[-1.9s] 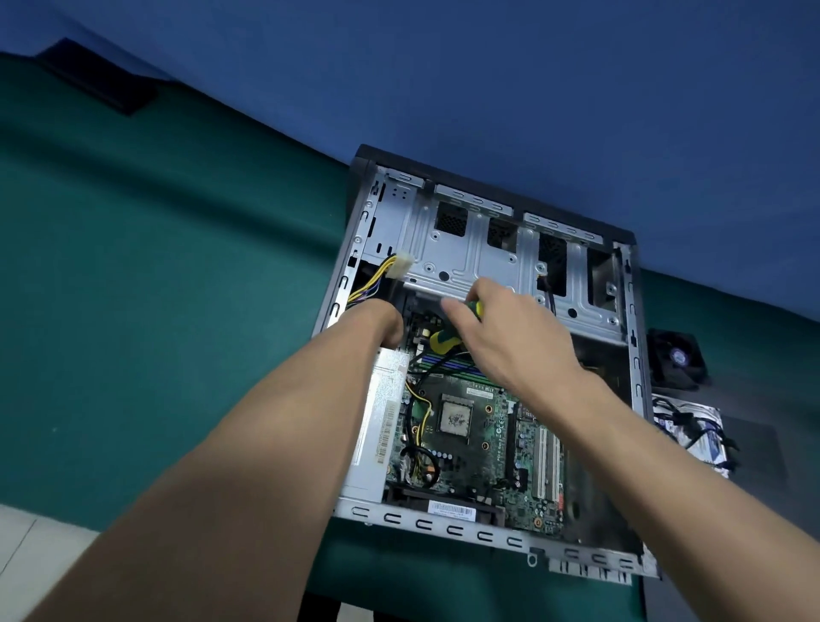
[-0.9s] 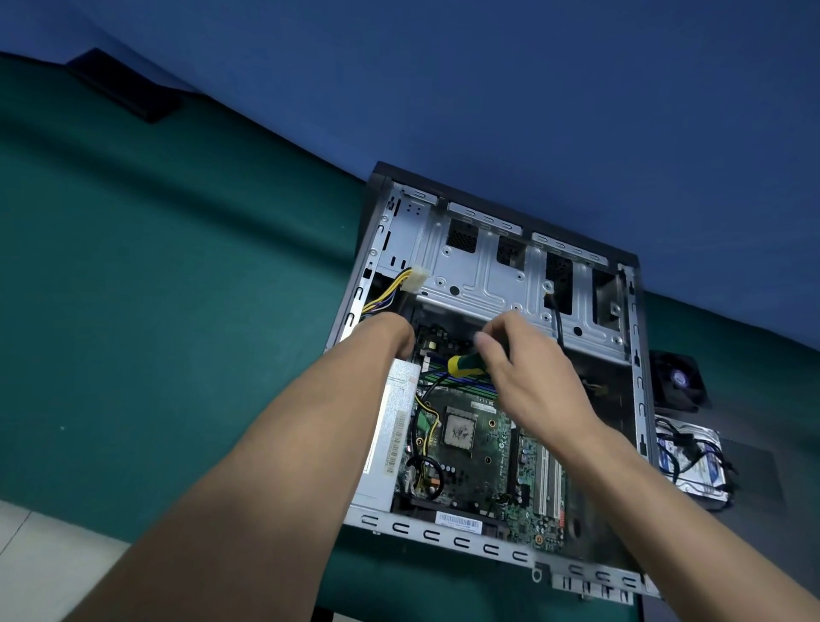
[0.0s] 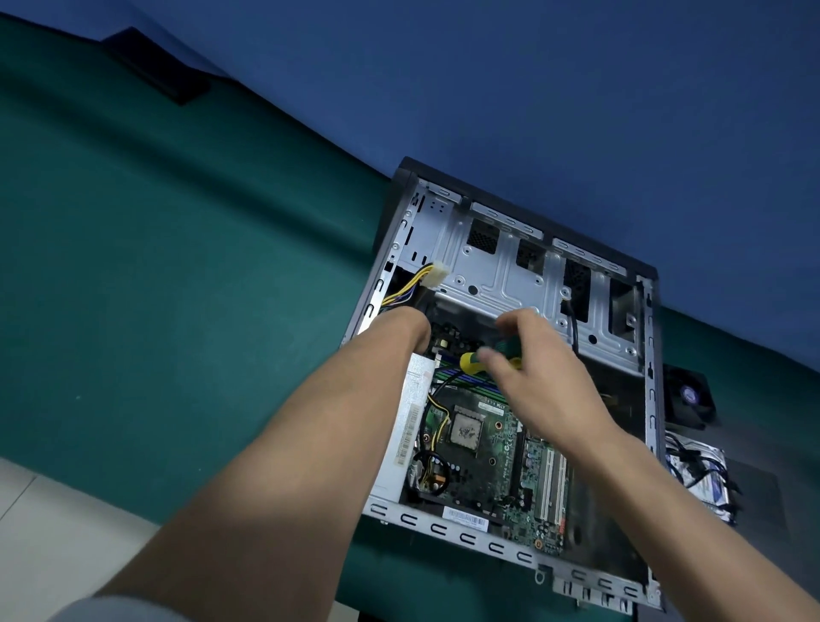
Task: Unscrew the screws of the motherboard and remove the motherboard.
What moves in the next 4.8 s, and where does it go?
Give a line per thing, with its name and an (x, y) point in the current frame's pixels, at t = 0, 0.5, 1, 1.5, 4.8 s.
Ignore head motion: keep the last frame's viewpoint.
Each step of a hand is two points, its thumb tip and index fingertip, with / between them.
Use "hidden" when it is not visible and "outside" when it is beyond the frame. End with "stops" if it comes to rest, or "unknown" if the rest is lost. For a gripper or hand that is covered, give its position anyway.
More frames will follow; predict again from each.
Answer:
green and yellow screwdriver: (471, 363) (470, 363) (469, 366) (471, 368) (499, 370)
power cable bundle with white connector: (413, 283) (413, 283) (413, 283) (413, 283) (435, 292)
left hand: (406, 345)/(403, 339) (401, 357)/(404, 353) (402, 361)/(403, 357) (404, 361)/(401, 357) (423, 374)/(415, 352)
right hand: (485, 344)/(489, 325) (484, 339)/(488, 330) (489, 327)/(494, 328) (490, 331)/(489, 333) (514, 362)/(521, 340)

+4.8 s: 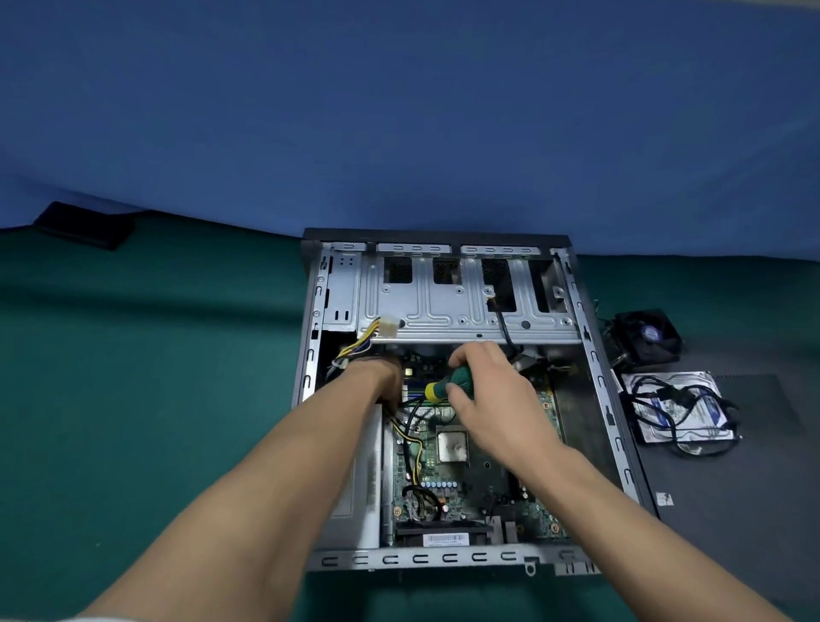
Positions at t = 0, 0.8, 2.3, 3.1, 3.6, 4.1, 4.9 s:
green and yellow screwdriver: (436, 391) (518, 371) (510, 394) (496, 426) (494, 425) (491, 424) (489, 429)
power cable bundle with white connector: (363, 340) (414, 388) (415, 392) (415, 390) (416, 387) (409, 389) (401, 390)
left hand: (394, 409)/(384, 389) (398, 382)/(394, 384) (396, 389)/(392, 387) (398, 394)/(397, 389) (392, 398)/(394, 390) (395, 393)/(396, 388) (392, 402)/(394, 395)
right hand: (445, 380)/(446, 357) (519, 373)/(521, 362) (518, 390)/(516, 380) (504, 442)/(508, 427) (504, 442)/(508, 425) (502, 444)/(503, 425) (499, 449)/(501, 432)

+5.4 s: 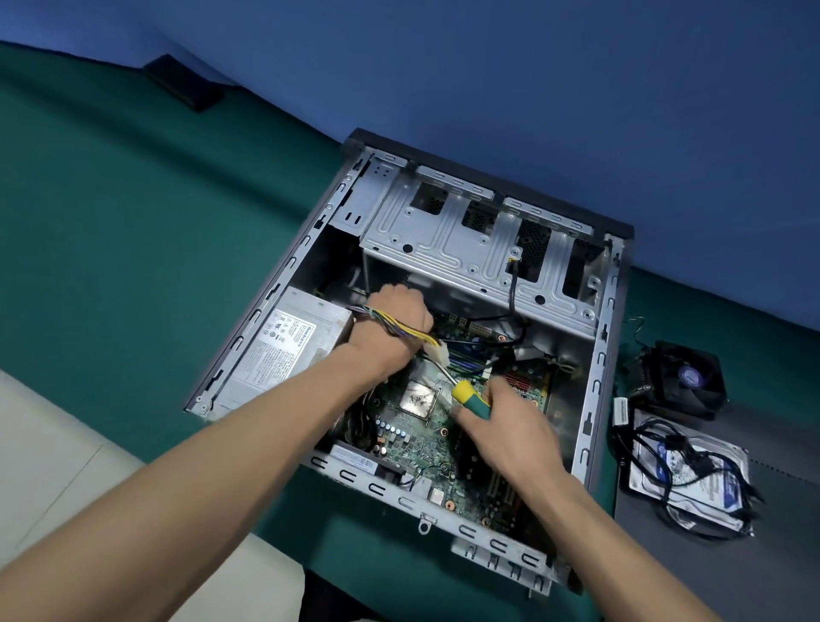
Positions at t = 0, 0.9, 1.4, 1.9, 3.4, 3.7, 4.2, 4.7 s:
green and yellow screwdriver: (464, 391) (433, 395) (424, 392) (419, 394) (487, 428) stops
power cable bundle with white connector: (401, 328) (426, 331) (422, 312) (411, 306) (430, 335) stops
left hand: (418, 305)/(408, 304) (407, 343)/(409, 339) (393, 349)/(403, 353) (394, 350)/(391, 363) (596, 406)/(595, 425) (655, 417)/(644, 422) (589, 421)/(573, 412) (625, 386)/(597, 404)
right hand: (456, 400)/(482, 403) (439, 328)/(433, 329) (414, 284)/(421, 287) (410, 283)/(410, 281) (593, 408)/(606, 426) (677, 460)/(678, 481) (615, 517)/(615, 533) (642, 433)/(653, 471)

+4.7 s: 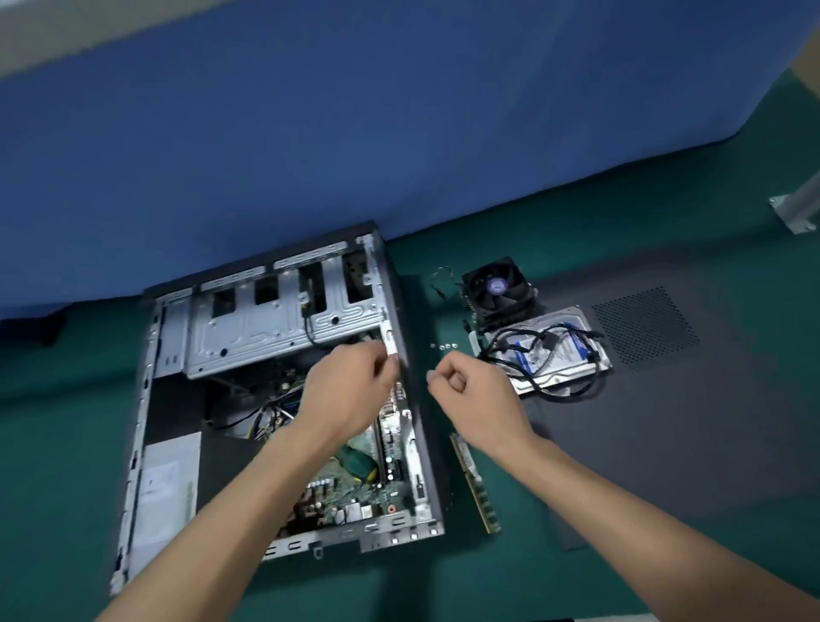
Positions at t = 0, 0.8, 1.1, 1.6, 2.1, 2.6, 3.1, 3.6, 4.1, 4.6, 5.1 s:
green and yellow screwdriver: (346, 457) (324, 432) (276, 413) (235, 474) (235, 503) (231, 504) (203, 514) (206, 493) (220, 498) (212, 512) (207, 514)
power cable bundle with white connector: (272, 410) (275, 404) (282, 397) (279, 396) (278, 396) (279, 396) (278, 396) (265, 401) stops
left hand: (395, 350)/(376, 379) (238, 428)/(248, 428) (237, 420)/(246, 429) (217, 409)/(238, 413) (215, 407)/(232, 407) (219, 404)/(233, 406) (212, 407)/(231, 407) (206, 406)/(209, 422) stops
right hand: (428, 373)/(443, 396) (327, 453)/(338, 439) (265, 423)/(290, 411) (222, 461)/(231, 455) (216, 483)/(224, 474) (218, 481)/(221, 476) (159, 490)/(196, 492) (168, 497)/(193, 466) (181, 500)/(203, 471) (186, 491)/(201, 463) (192, 494)/(189, 465)

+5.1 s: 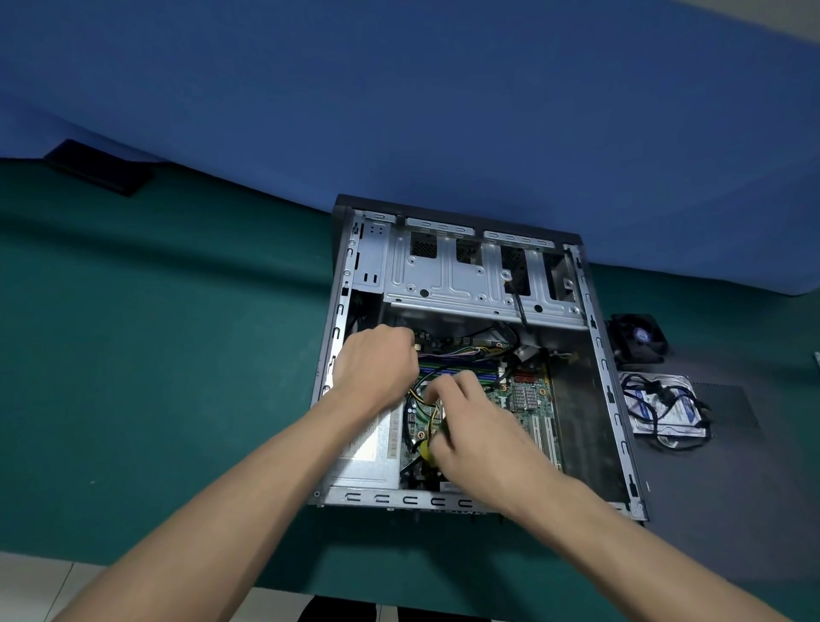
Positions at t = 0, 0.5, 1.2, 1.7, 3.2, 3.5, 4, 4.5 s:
green and yellow screwdriver: (428, 449) (431, 448) (429, 447) (426, 445) (432, 444) (439, 442) (486, 419) (558, 355)
left hand: (404, 338)/(401, 356) (403, 339)/(401, 356) (404, 340)/(401, 356) (404, 340)/(401, 357) (405, 340)/(405, 358) (421, 344)/(430, 337) (425, 366)/(433, 373) (415, 324)/(433, 331)
right hand: (431, 424)/(423, 392) (434, 431)/(427, 403) (429, 427)/(424, 410) (425, 416)/(422, 403) (432, 408)/(426, 395) (441, 408)/(439, 396) (500, 390)/(501, 387) (597, 330)/(606, 328)

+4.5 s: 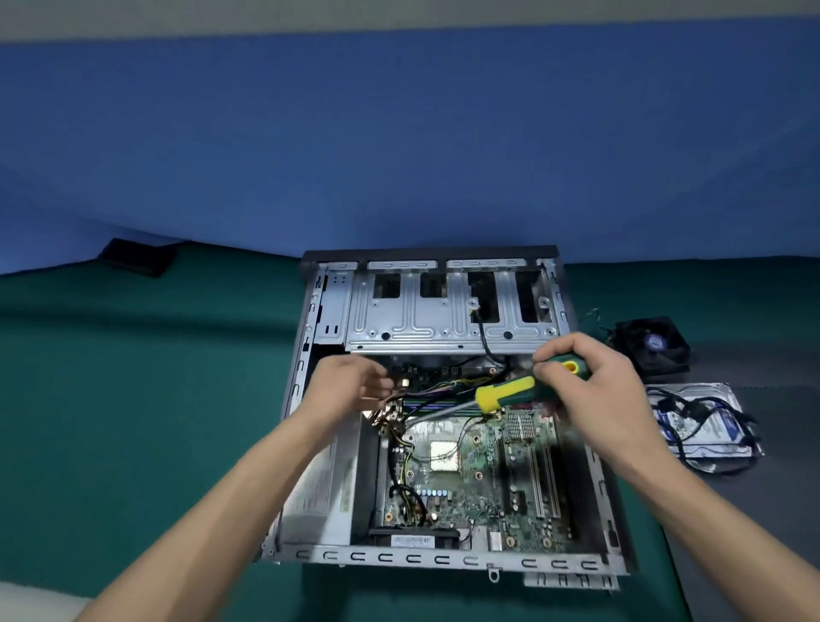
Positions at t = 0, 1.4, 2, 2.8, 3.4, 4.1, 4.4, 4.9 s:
green and yellow screwdriver: (489, 399) (657, 385) (708, 402) (604, 424) (616, 465) (624, 466) stops
left hand: (370, 372)/(386, 377) (558, 386)/(555, 391) (673, 401)/(680, 413) (595, 411)/(607, 434) (594, 412)/(614, 439) (450, 427)/(438, 419) (429, 420)/(402, 402) (421, 412)/(399, 397)
right hand: (534, 365)/(533, 367) (602, 401)/(640, 418) (667, 413)/(681, 424) (602, 428)/(607, 432) (617, 461)/(621, 478) (512, 411)/(514, 427) (495, 434)/(510, 452) (512, 450)/(505, 456)

